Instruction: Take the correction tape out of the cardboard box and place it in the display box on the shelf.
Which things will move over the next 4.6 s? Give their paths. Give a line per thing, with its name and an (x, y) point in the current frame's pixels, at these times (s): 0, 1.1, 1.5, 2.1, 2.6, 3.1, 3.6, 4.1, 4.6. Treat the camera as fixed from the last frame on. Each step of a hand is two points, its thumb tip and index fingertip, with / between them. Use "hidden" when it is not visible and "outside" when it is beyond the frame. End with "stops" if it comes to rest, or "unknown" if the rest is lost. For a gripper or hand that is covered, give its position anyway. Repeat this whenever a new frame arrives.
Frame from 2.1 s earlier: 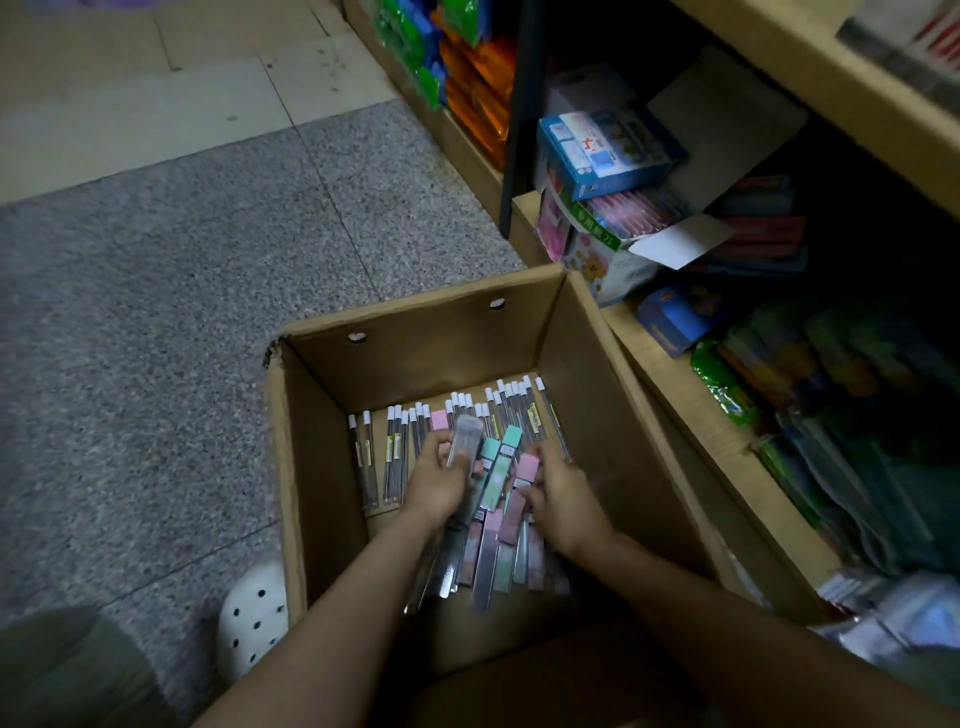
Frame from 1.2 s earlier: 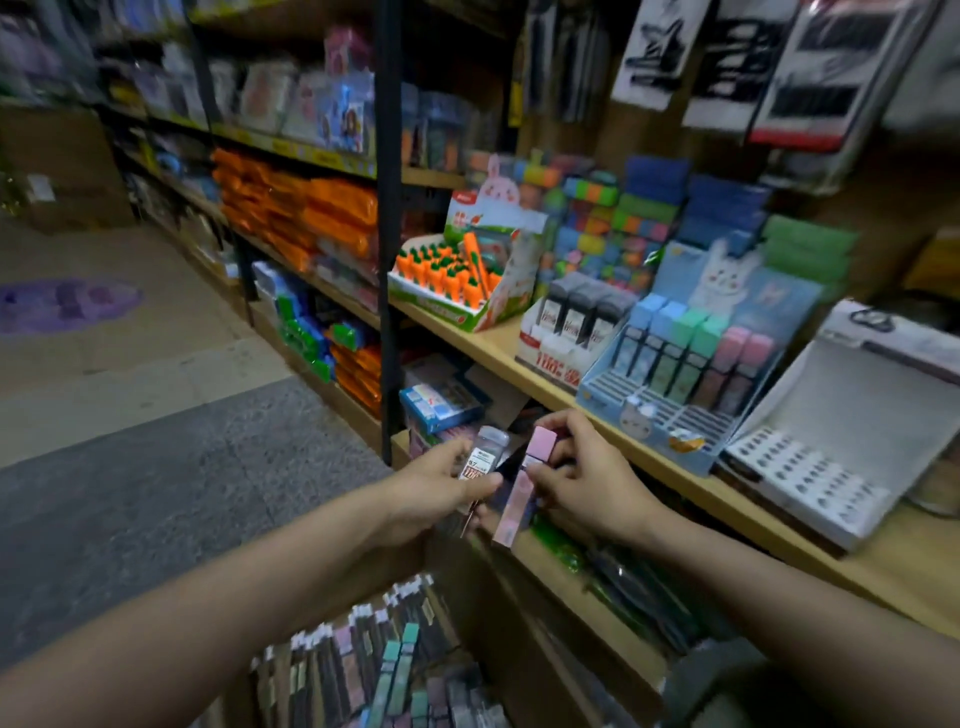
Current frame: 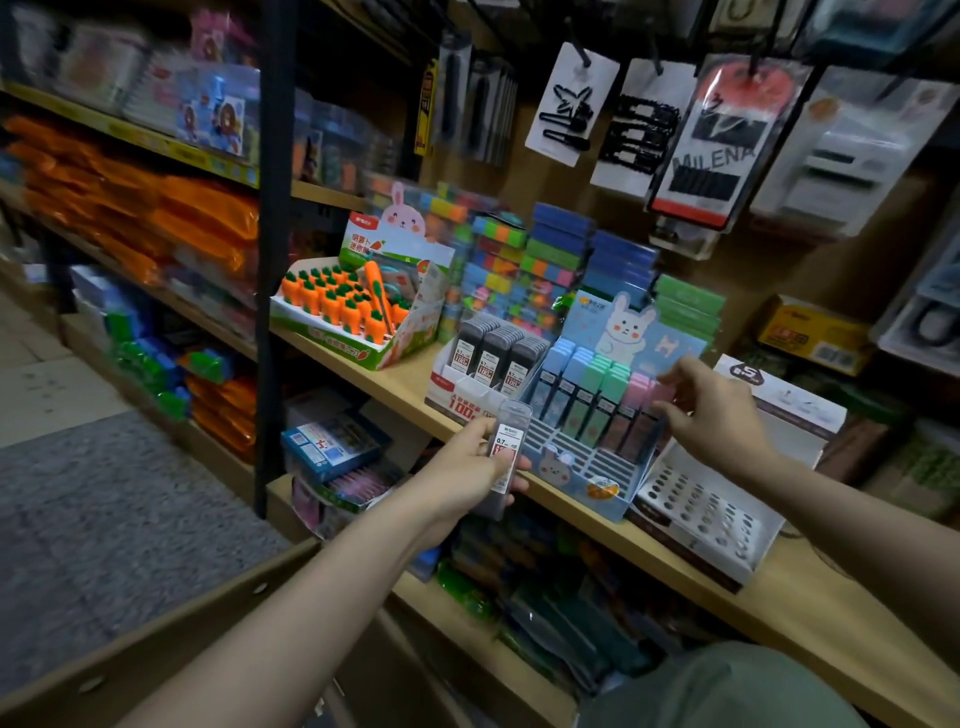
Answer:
gray labelled refill case: (506, 449) (504, 433) (531, 340) (516, 374) stops
left hand: (512, 445)/(523, 425) (506, 432)/(517, 423) (465, 424)/(465, 401) (492, 437)/(492, 381) (466, 448)/(475, 417) outside outside outside outside
right hand: (652, 406)/(658, 385) (506, 400)/(511, 381) (547, 297)/(559, 292) (515, 348)/(522, 342) (514, 416)/(514, 395) (391, 723)/(403, 618) (385, 712)/(392, 609) (383, 721)/(392, 609) outside/(295, 725)

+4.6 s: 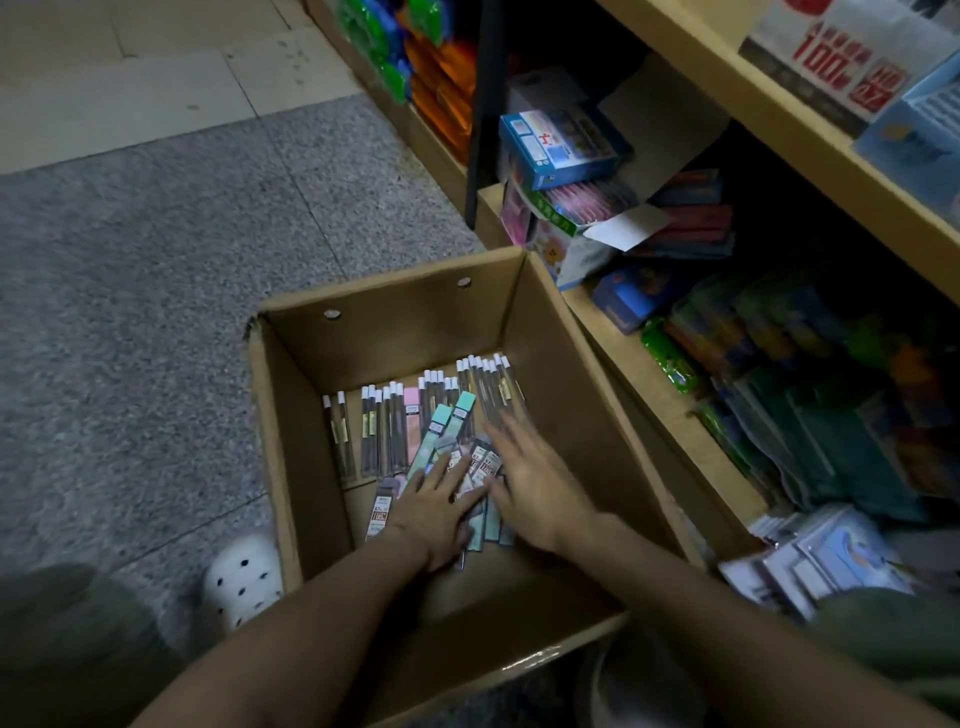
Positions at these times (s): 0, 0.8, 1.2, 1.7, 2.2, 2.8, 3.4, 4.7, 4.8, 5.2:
gray labelled refill case: hidden (429, 450) (431, 450) (456, 452) (393, 421) (392, 427) (547, 198) outside outside outside
gray labelled refill case: (530, 469) (522, 450) (525, 457) (493, 471) (421, 429) (421, 435) (575, 244) (824, 38) (817, 32) (848, 46)
mint green refill case: (454, 423) (454, 423) (454, 423) (454, 423) (454, 423) (462, 422) (630, 294) outside outside outside
left hand: (475, 519)/(486, 474) (438, 477)/(434, 458) (440, 470)/(425, 453) (467, 458)/(478, 457) (420, 432)/(410, 425) (420, 437)/(409, 431) (577, 240)/(565, 210) (836, 19)/outside (830, 13)/outside (873, 18)/outside
right hand: (482, 469)/(484, 407) (519, 481)/(515, 447) (519, 475)/(519, 426) (486, 493)/(506, 421) (466, 437)/(488, 386) (450, 432)/(475, 396) (639, 270)/(688, 227) outside outside outside

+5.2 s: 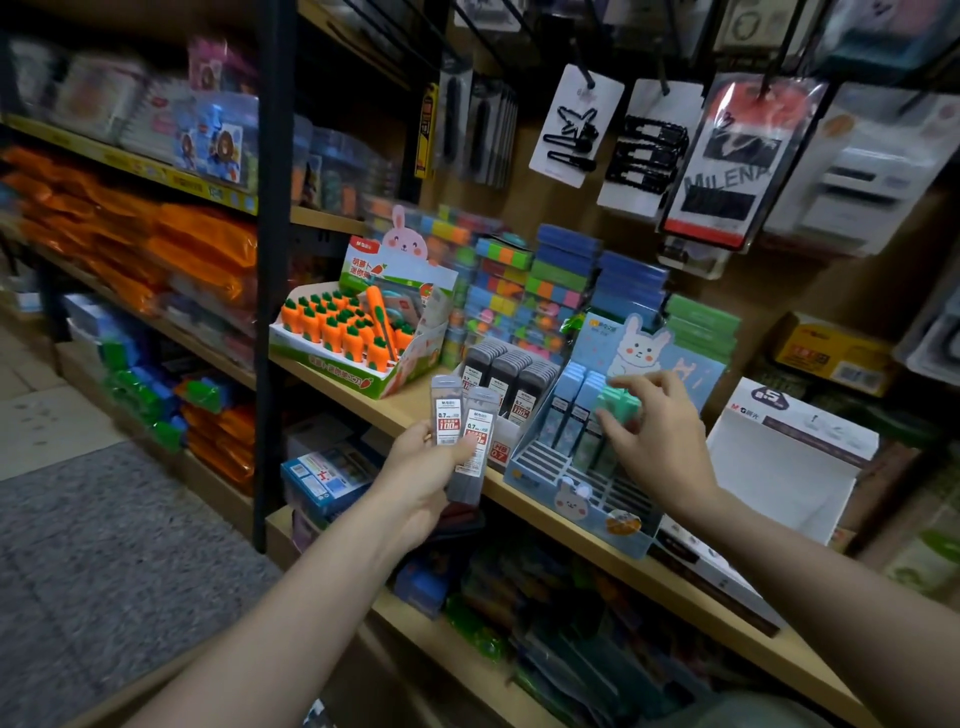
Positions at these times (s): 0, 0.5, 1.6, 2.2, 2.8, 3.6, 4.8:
gray labelled refill case: (447, 416) (467, 424) (435, 429) (470, 385) stops
gray labelled refill case: (474, 443) (507, 444) (523, 401) (519, 405) (519, 405) (519, 405) hidden
left hand: (476, 439)/(473, 419) (490, 444)/(492, 427) (432, 419)/(443, 421) (435, 408)/(427, 398) (469, 429)/(445, 388) (329, 585)/(339, 574) outside
right hand: (598, 408)/(608, 383) (516, 405)/(520, 391) (529, 356)/(534, 336) (487, 347)/(492, 333) (469, 351)/(475, 344) (382, 605)/(361, 587) outside

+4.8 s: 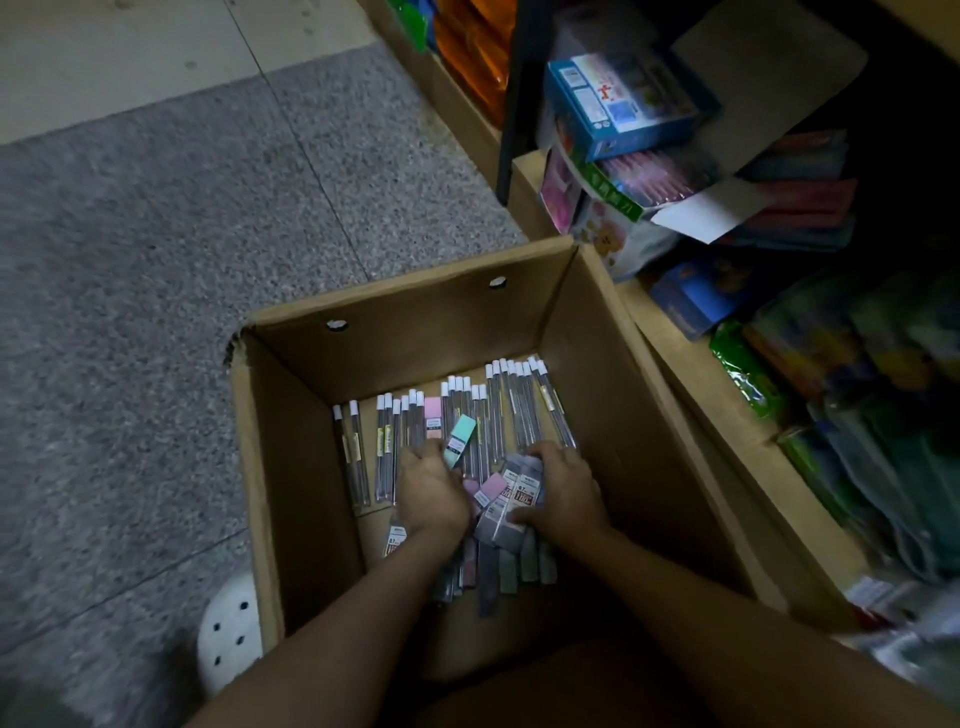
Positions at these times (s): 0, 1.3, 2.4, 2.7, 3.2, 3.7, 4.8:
gray labelled refill case: (516, 506) hidden outside outside stops
left hand: (456, 472)/(442, 440) outside outside unknown

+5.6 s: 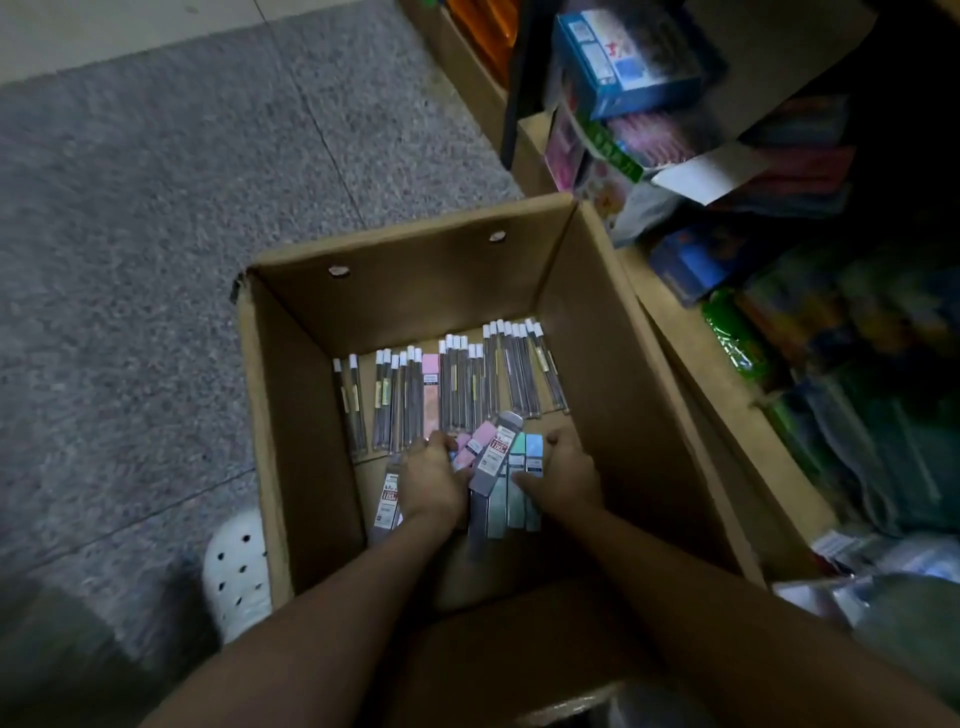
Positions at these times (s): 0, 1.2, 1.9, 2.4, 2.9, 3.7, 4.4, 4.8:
pink refill case: (474, 446) (445, 460) (450, 445) (599, 229) outside outside outside outside
light blue refill case: hidden (466, 456) (472, 447) (632, 259) outside outside outside hidden
mint green refill case: (516, 480) hidden (545, 470) (722, 284) hidden outside hidden hidden
left hand: (468, 465)/(453, 446) (472, 477)/(469, 466) (472, 464)/(468, 450) (610, 291)/(631, 258) outside outside outside outside
right hand: (519, 475)/(549, 441) (526, 470)/(547, 438) (539, 457)/(553, 416) (738, 234)/(817, 153) unknown

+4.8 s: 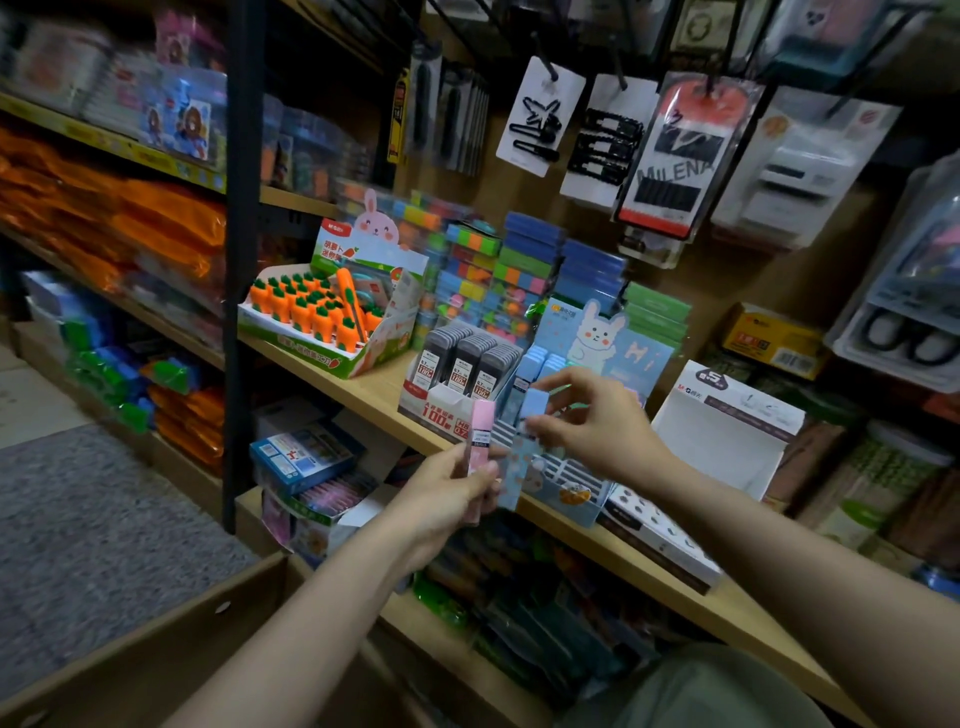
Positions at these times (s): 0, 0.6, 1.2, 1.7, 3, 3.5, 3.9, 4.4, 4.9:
pink refill case: (478, 449) (457, 454) (459, 451) (497, 452) (597, 423) (608, 405) hidden hidden hidden
light blue refill case: (522, 447) (538, 384) (514, 398) hidden hidden hidden hidden hidden hidden
left hand: (494, 464)/(511, 452) (458, 436)/(474, 439) (468, 440)/(478, 436) (505, 453)/(519, 452) (528, 516)/(547, 457) (487, 544)/(502, 490) outside outside outside
right hand: (524, 418)/(533, 389) (547, 362)/(562, 349) (517, 366)/(529, 359) (504, 430)/(505, 401) (604, 419)/(615, 403) (586, 433)/(597, 404) outside outside outside

